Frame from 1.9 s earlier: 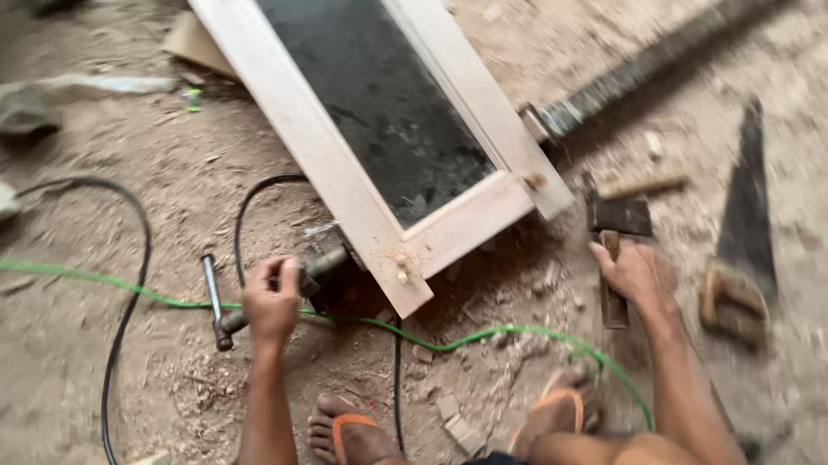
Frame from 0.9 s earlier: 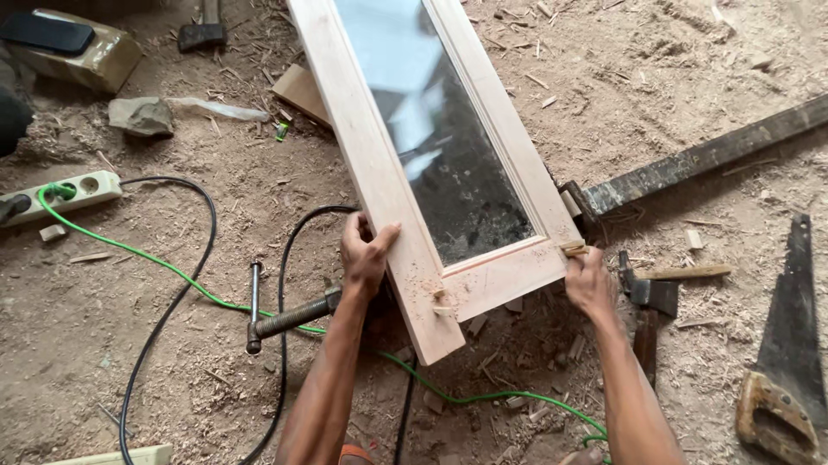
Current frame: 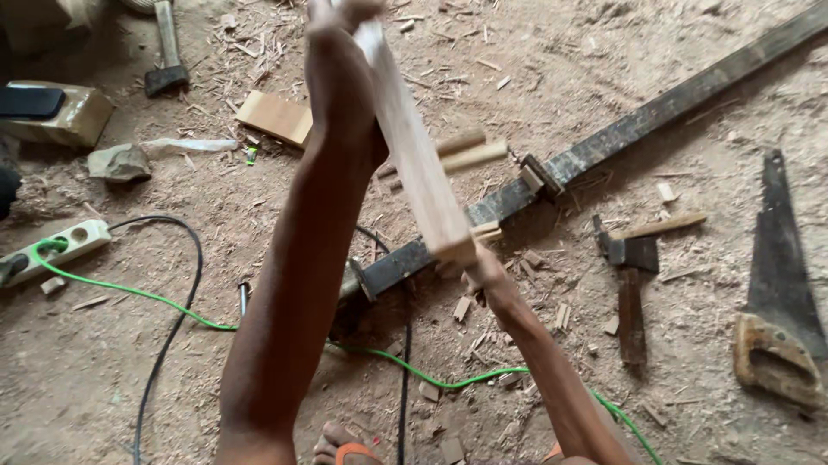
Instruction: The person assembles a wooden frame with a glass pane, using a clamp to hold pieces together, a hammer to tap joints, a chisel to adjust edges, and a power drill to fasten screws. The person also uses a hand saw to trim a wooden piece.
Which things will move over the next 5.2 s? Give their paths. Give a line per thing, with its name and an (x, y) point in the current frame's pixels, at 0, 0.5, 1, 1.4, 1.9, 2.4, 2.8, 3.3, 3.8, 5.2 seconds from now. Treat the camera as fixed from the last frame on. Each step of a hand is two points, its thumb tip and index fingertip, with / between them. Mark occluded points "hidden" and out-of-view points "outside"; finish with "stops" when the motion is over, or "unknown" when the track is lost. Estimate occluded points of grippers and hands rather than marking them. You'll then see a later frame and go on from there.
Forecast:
wooden frame with glass pane: (408, 142) (472, 151) (446, 165) (493, 206) (509, 219) (467, 209) (416, 176) (446, 190) (471, 164) (459, 159)
right hand: (470, 252)/(455, 252) (479, 242)/(457, 256) (463, 260)/(456, 272) (492, 288)/(496, 287) outside outside (713, 362)/(695, 349) (600, 315)/(603, 274) (605, 315)/(619, 286) (610, 189)/(612, 155)

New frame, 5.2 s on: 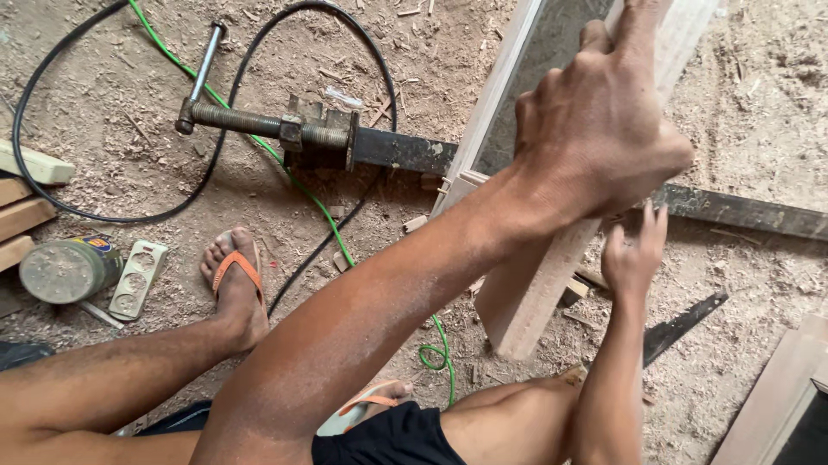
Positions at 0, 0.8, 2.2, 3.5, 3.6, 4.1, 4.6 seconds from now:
wooden frame with glass pane: (556, 142) (515, 104) outside outside outside (601, 28) (563, 42)
hand saw with wooden handle: (670, 329) (641, 362) outside outside outside (529, 398) (496, 383)
left hand: (648, 102)/outside (579, 55)/(558, 22) outside outside outside (599, 65)/outside (548, 67)/outside
right hand: (616, 231)/(649, 208) (549, 390)/(551, 395) (423, 428)/(489, 390) outside outside (434, 378)/(486, 368) (409, 392)/(451, 377)

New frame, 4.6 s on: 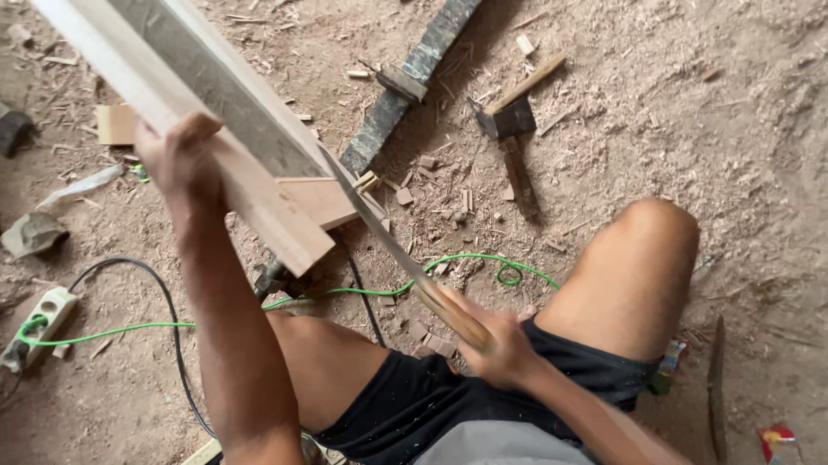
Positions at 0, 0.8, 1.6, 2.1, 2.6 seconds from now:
wooden frame with glass pane: (213, 103) (223, 104) (219, 132) (225, 132) (229, 136)
hand saw with wooden handle: (401, 256) (358, 200) (396, 250) (397, 246) (391, 235)
left hand: (212, 125)/(177, 101) (212, 126)/(182, 99) (210, 171)/(165, 137) (215, 155)/(173, 126) (225, 149)/(172, 113)
right hand: (450, 315)/(436, 279) (405, 278)/(400, 229) (449, 324)/(433, 286) (445, 313)/(429, 276) (438, 309)/(435, 267)

